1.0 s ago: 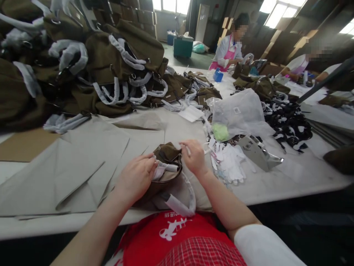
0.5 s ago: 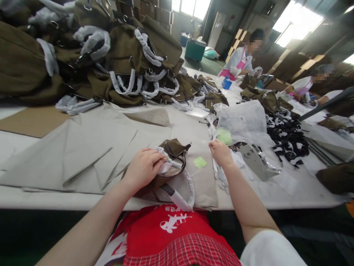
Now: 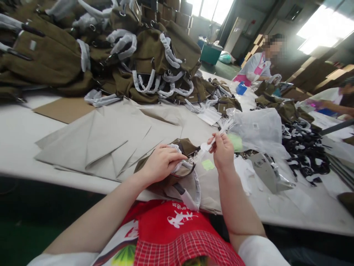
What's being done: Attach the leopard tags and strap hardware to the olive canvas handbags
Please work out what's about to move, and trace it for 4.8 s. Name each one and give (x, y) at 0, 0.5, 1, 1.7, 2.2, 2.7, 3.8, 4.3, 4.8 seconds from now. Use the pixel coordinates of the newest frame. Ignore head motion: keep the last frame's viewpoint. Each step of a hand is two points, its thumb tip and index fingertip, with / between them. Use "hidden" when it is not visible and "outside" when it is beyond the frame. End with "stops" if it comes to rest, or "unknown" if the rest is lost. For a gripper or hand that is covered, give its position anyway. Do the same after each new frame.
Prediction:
bundle of clear plastic tag fasteners: (217, 137) (209, 136) (211, 141) (211, 141) (209, 144) (243, 144) (219, 158) stops
left hand: (180, 160)/(186, 160) (183, 160)/(179, 165) (186, 163)/(184, 164) (186, 163)/(185, 164) (187, 165)/(184, 166) (179, 159)/(178, 162) (170, 159)/(174, 150) (168, 156)/(171, 151) (167, 155)/(171, 151)
right hand: (218, 133)/(214, 136) (209, 134)/(206, 137) (212, 136)/(208, 139) (213, 136)/(209, 139) (212, 137)/(209, 139) (240, 139)/(239, 141) (180, 159)/(174, 159) (177, 171)/(173, 182) (177, 174)/(171, 184)

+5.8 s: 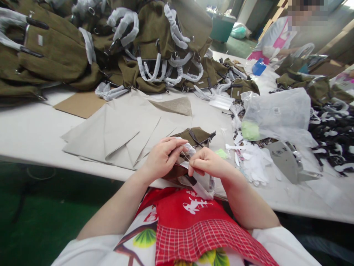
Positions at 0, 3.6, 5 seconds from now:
bunch of coiled black straps: hidden (327, 149) (321, 157)
right hand: (194, 166)/(190, 177) (327, 145)/(331, 145) (326, 158)/(344, 157)

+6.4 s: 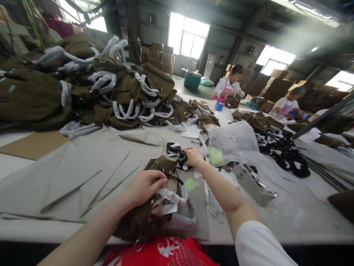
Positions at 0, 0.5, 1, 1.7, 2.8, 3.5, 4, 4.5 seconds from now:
olive canvas handbag with wrapped handles: (155, 199) (148, 202) (148, 198) (155, 193) (153, 197) (132, 198) (124, 205) (122, 206)
coiled black strap with metal clasps: (182, 157) (186, 160) (186, 160) (186, 160) (189, 162) (133, 158) (117, 163) (125, 167)
left hand: (166, 180)/(166, 186) (164, 181)/(165, 185) (166, 180)/(168, 184) (178, 167)/(180, 172) (189, 175)/(186, 173) (134, 145)/(134, 150) (121, 163)/(125, 174) (123, 173)/(130, 185)
right hand: (188, 162)/(183, 151) (191, 143)/(189, 142) (168, 173)/(165, 174) (173, 189)/(169, 199) (171, 190)/(169, 200) (155, 175)/(150, 187) (134, 176)/(139, 171) (145, 171)/(146, 178)

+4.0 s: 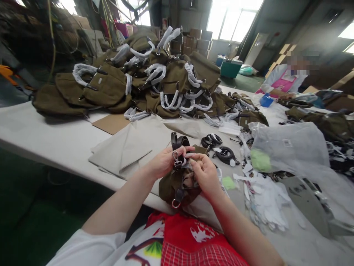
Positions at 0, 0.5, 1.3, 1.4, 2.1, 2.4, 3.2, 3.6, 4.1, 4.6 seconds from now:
olive canvas handbag with wrapped handles: (181, 185) (181, 185) (182, 178) (182, 178) (186, 179) (185, 179) (189, 182) (193, 186) (195, 182) (196, 181)
coiled black strap with metal clasps: (179, 148) (187, 152) (183, 146) (185, 147) (186, 149) (184, 145) (188, 142) (200, 157) (205, 155) (210, 162)
left hand: (185, 149)/(185, 159) (190, 158)/(191, 169) (186, 156)/(185, 159) (188, 157)/(188, 160) (188, 158)/(184, 167) (188, 157)/(188, 162) (195, 161)/(196, 151) (201, 170)/(206, 157) (200, 163)/(203, 166) (209, 169)/(208, 171)
right hand: (190, 162)/(191, 158) (200, 159)/(199, 166) (202, 158)/(199, 169) (198, 160)/(197, 171) (200, 160)/(201, 171) (202, 160)/(201, 171) (203, 161)/(200, 170) (208, 165)/(205, 173) (219, 162)/(211, 167) (218, 168)/(213, 166)

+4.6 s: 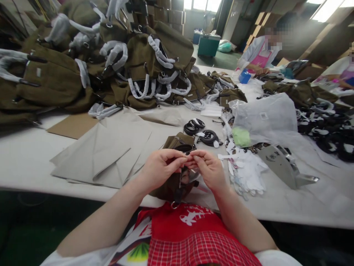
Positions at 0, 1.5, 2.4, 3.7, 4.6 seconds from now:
olive canvas handbag with wrapped handles: (174, 174) (169, 169) (169, 169) (158, 173) (148, 181)
coiled black strap with metal clasps: (185, 151) (183, 153) (187, 151) (135, 160) (135, 160)
left hand: (186, 159)/(187, 160) (190, 165)/(190, 171) (184, 161)/(184, 167) (154, 157)/(156, 157) (150, 157)/(149, 157)
right hand: (196, 156)/(192, 154) (196, 168)/(193, 168) (196, 158)/(191, 154) (154, 213)/(155, 212) (163, 168)/(160, 165)

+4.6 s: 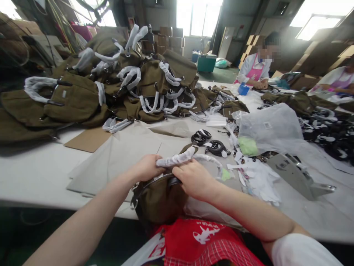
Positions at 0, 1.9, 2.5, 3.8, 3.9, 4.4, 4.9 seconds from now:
olive canvas handbag with wrapped handles: (165, 192) hidden hidden (193, 188) stops
leopard-print tag with clasp: hidden (268, 154) (281, 143) (230, 167) (230, 168) (227, 175) (222, 171)
right hand: (180, 178)/(176, 175) (258, 157)/(261, 154) (287, 145)/(282, 147) (230, 170)/(226, 169) (230, 170)/(226, 169) (227, 187)/(221, 173) (221, 183)/(214, 178)

